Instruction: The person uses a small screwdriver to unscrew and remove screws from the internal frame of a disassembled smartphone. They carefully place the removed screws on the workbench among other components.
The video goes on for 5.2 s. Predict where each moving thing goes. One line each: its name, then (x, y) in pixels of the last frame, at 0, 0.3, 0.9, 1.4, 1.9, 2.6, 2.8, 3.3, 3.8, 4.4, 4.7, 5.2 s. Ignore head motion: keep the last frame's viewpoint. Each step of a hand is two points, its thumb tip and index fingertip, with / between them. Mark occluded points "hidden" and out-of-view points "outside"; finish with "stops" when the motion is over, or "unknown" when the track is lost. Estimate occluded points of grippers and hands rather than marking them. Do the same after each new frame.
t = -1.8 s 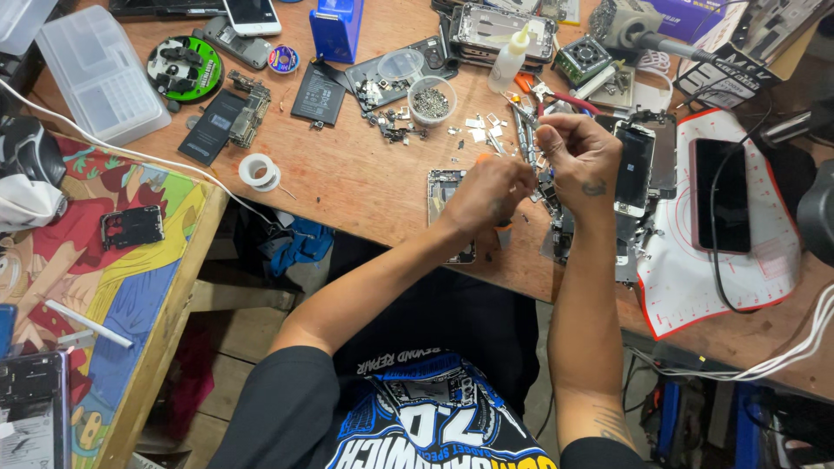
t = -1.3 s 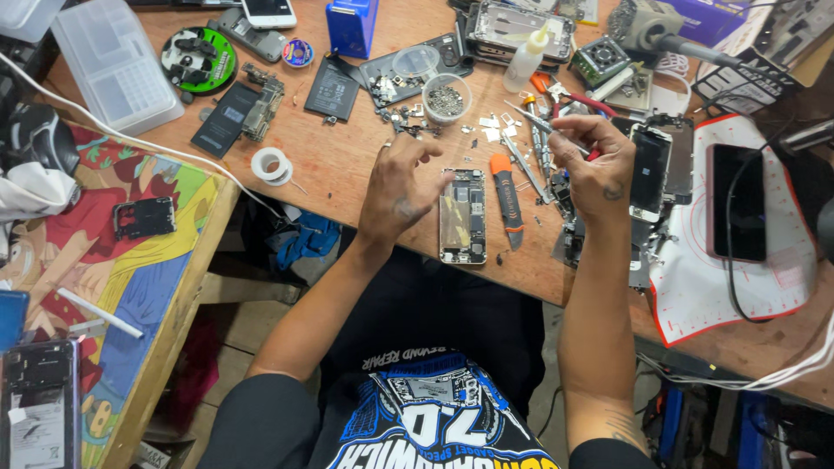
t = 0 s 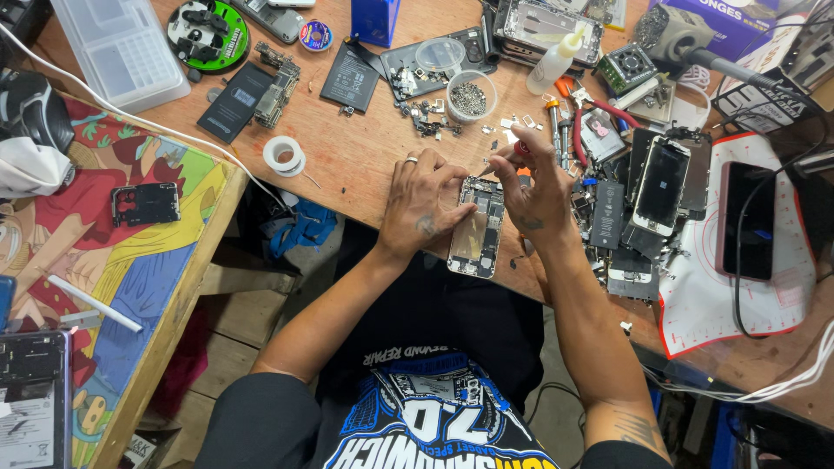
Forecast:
red-capped silver screwdriver: (502, 159) (500, 160) (496, 157) (491, 157) (490, 161) (493, 158) (495, 156) (493, 158) (501, 155) (501, 153) (513, 145) (513, 147)
right hand: (492, 160)/(517, 128) (491, 159)/(514, 128) (484, 157)/(510, 121) (474, 155)/(499, 126) (473, 164)/(488, 130) (476, 171)/(499, 130) (492, 156)/(507, 117) (483, 164)/(502, 128) (495, 159)/(518, 118) (496, 155)/(518, 116) (515, 140)/(539, 107) (516, 140)/(538, 109)

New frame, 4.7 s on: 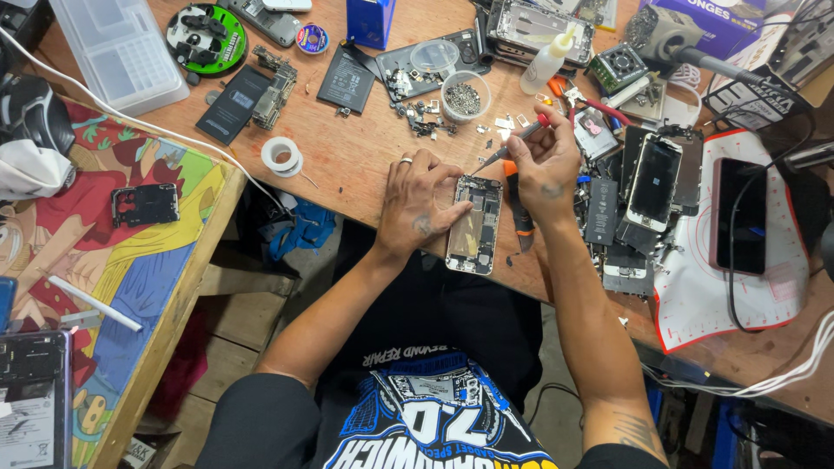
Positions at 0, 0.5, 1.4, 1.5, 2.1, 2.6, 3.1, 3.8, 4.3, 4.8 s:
red-capped silver screwdriver: (509, 145) (510, 147) (522, 146) (522, 145) (527, 144) (512, 149) (500, 154) (491, 158) stops
left hand: (472, 211)/(458, 174) (473, 208)/(459, 173) (466, 179)/(464, 178) (468, 180)/(464, 177) (468, 88)/(461, 89) (472, 176)/(469, 156) (470, 191)/(462, 170) stops
right hand: (512, 139)/(535, 107) (513, 140)/(534, 109) (526, 134)/(550, 105) (526, 135)/(549, 106) (528, 134)/(555, 101) (510, 146)/(540, 108) (492, 155)/(516, 119) (483, 158)/(502, 123) (480, 164)/(488, 128) (481, 157)/(492, 128)

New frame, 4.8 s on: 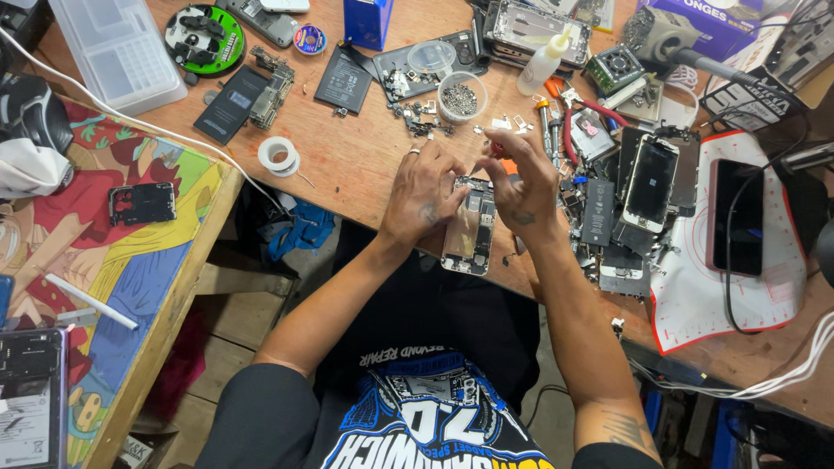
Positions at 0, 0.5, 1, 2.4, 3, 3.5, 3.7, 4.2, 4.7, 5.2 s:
red-capped silver screwdriver: (486, 159) (488, 154) (489, 156) (505, 152) (515, 149) (520, 146) (523, 144) (529, 143) (519, 147) (517, 149)
left hand: (468, 193)/(459, 170) (467, 193)/(458, 172) (470, 192)/(460, 171) (470, 186)/(465, 171) (474, 174)/(465, 174) (468, 152)/(459, 162) (468, 116)/(453, 134) (453, 83)/(461, 81) (465, 193)/(462, 182) (464, 188)/(461, 177)
right hand: (479, 157)/(489, 128) (482, 161)/(501, 121) (482, 159)/(499, 122) (504, 150)/(527, 113) (512, 149)/(540, 110) (519, 145)/(545, 110) (524, 142)/(550, 106) (529, 141)/(558, 104) (514, 144)/(544, 106) (510, 147)/(538, 108)

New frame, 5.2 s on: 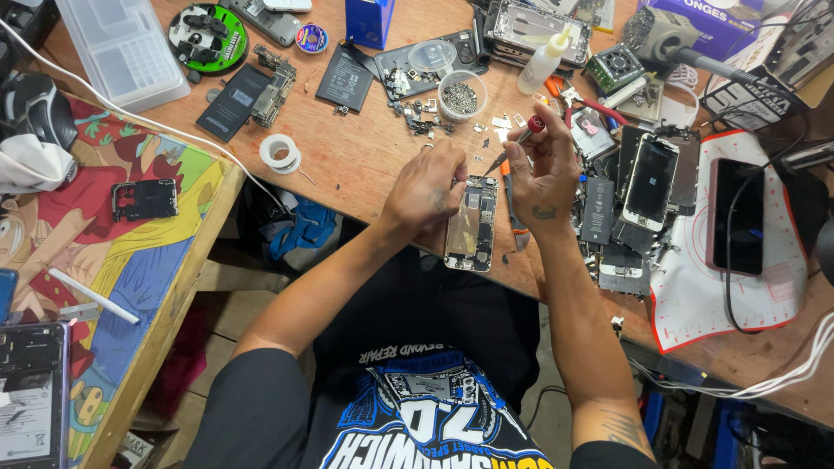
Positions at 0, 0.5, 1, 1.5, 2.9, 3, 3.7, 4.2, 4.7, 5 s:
red-capped silver screwdriver: (515, 146) (513, 147) (509, 149) (515, 147) (518, 147) (519, 146) (489, 171) (503, 189) stops
left hand: (462, 185)/(459, 174) (459, 180)/(460, 172) (466, 187)/(464, 166) (466, 184)/(465, 178) (466, 194)/(467, 180) (467, 198)/(466, 180) (461, 198)/(461, 189) (461, 201)/(454, 189) (462, 209)/(458, 189) (463, 210)/(460, 189)
right hand: (508, 144)/(536, 105) (503, 147)/(529, 107) (500, 149)/(527, 107) (507, 144)/(535, 106) (511, 145)/(538, 107) (513, 144)/(539, 106) (480, 171)/(486, 147) (559, 149)/(560, 131) (552, 151)/(558, 133) (556, 160)/(569, 149)

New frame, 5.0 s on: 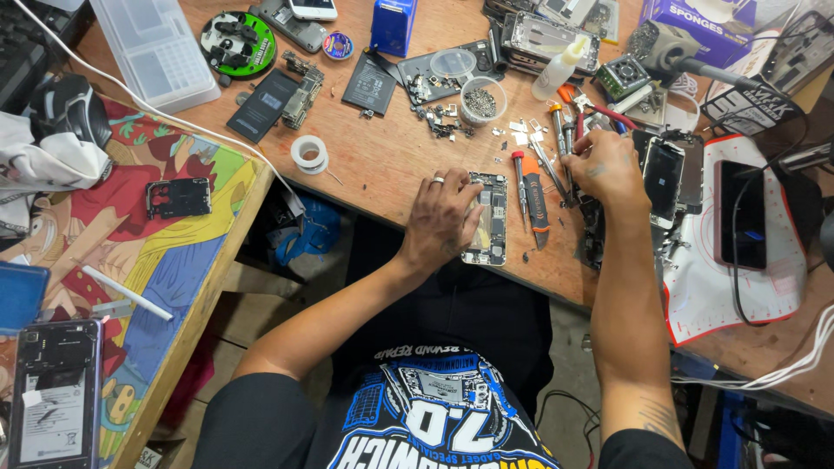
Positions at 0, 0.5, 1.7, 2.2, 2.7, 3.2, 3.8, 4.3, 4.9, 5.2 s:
black-capped dark screwdriver: (569, 141) (582, 128) (514, 151) (511, 152) (515, 152) (521, 149) (522, 149) (521, 151) (531, 148) (540, 146)
left hand: (481, 208)/(478, 188) (479, 207)/(477, 189) (479, 201)/(476, 186) (479, 201)/(477, 184) (479, 201)/(477, 184) (480, 202)/(478, 185) (482, 202)/(477, 187) (481, 199)/(476, 187) (493, 183)/(485, 167) (496, 174)/(490, 172)
right hand: (566, 162)/(578, 152) (575, 144)/(584, 140) (495, 169)/(515, 130) (498, 170)/(507, 131) (497, 169)/(514, 139) (515, 154)/(524, 123) (515, 156)/(526, 121) (503, 163)/(520, 130) (519, 157)/(546, 120) (526, 153)/(556, 118)

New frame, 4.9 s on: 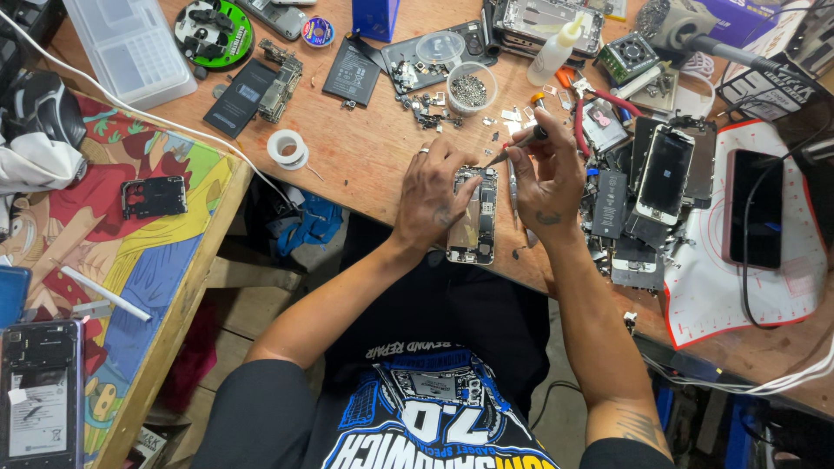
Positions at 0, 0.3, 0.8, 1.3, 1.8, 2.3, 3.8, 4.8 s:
red-capped silver screwdriver: (512, 193) (512, 193) (512, 193) (512, 193) (512, 193) hidden (517, 163) (499, 154)
black-capped dark screwdriver: (517, 146) (525, 143) (546, 134) (547, 133) (533, 136) (513, 154) (506, 189) hidden
left hand: (482, 181)/(473, 163) (486, 170)/(480, 168) (465, 86)/(471, 81) (475, 162)/(470, 159) (475, 180)/(470, 174) (471, 174)/(468, 170) (470, 182)/(466, 178) (468, 185)/(465, 170)
right hand: (509, 152)/(537, 113) (516, 148)/(547, 110) (537, 137)/(575, 99) (534, 136)/(575, 98) (521, 143)/(551, 97) (505, 159)/(520, 119) (514, 177)/(526, 165) (500, 155)/(521, 121)

